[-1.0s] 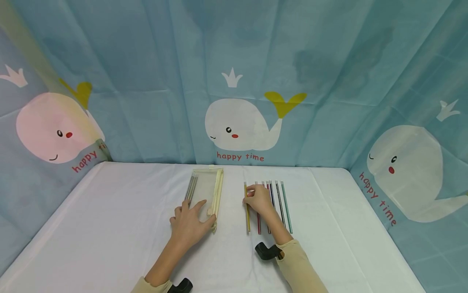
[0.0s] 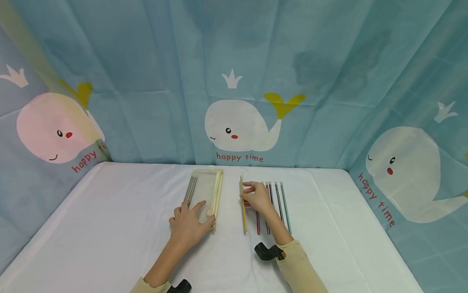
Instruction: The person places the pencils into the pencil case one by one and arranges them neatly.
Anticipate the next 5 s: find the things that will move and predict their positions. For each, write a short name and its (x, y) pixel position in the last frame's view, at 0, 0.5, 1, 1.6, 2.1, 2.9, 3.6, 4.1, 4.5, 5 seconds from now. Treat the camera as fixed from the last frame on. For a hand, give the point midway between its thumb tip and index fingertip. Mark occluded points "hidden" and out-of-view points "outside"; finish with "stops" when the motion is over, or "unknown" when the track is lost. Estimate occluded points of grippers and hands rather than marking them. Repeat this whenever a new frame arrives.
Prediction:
yellow pencil: (243, 205) (239, 205) (234, 204) (227, 202) (222, 203) (216, 204) hidden hidden hidden hidden
right hand: (237, 191) (233, 191) (228, 191) (221, 189) (216, 188) (210, 187) (208, 189) (219, 188) (229, 188) (242, 186)

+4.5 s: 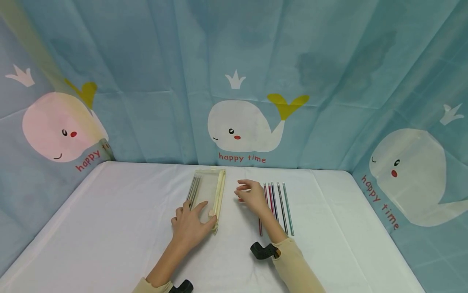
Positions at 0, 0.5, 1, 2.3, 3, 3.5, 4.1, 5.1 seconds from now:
red pencil: (260, 210) (260, 210) (260, 210) (256, 210) (253, 210) (253, 207) (253, 206) (245, 204)
right hand: (232, 188) (244, 187) (251, 187) (246, 196) (246, 198) (247, 197) (247, 193) (239, 191)

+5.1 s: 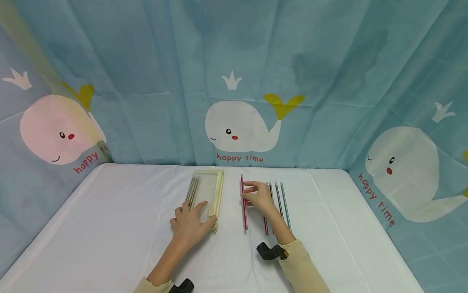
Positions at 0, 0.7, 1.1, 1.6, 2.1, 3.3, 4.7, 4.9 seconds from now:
red pencil: (244, 203) (234, 203) (228, 202) (223, 202) (219, 203) (197, 200) stops
right hand: (238, 191) (228, 191) (221, 190) (216, 190) (213, 188) (211, 189) (236, 189) (239, 188)

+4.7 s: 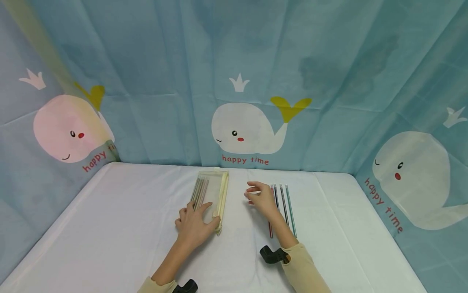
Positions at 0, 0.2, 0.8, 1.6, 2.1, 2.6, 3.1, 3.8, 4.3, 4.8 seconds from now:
right hand: (241, 190) (244, 190) (252, 188) (261, 189) (260, 192) (257, 195) stops

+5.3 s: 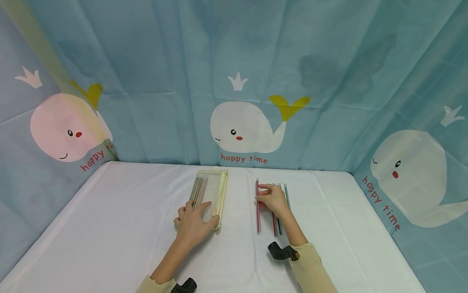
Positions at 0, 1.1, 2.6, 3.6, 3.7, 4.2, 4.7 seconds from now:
red pencil: (258, 206) (252, 205) (241, 205) (234, 202) (233, 202) (228, 201) (225, 202)
right hand: (254, 193) (247, 192) (235, 192) (227, 191) (226, 190) (222, 189) (219, 189)

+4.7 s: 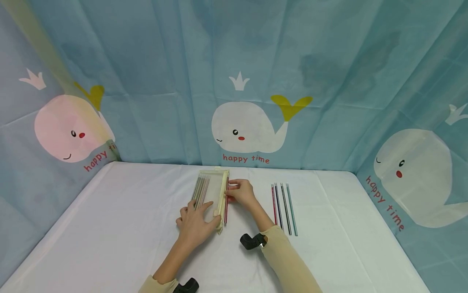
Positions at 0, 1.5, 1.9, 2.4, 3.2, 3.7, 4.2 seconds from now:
red pencil: (227, 202) (204, 200) stops
right hand: (221, 189) (219, 191) (226, 192) (237, 190) (254, 188) (262, 188) (268, 189)

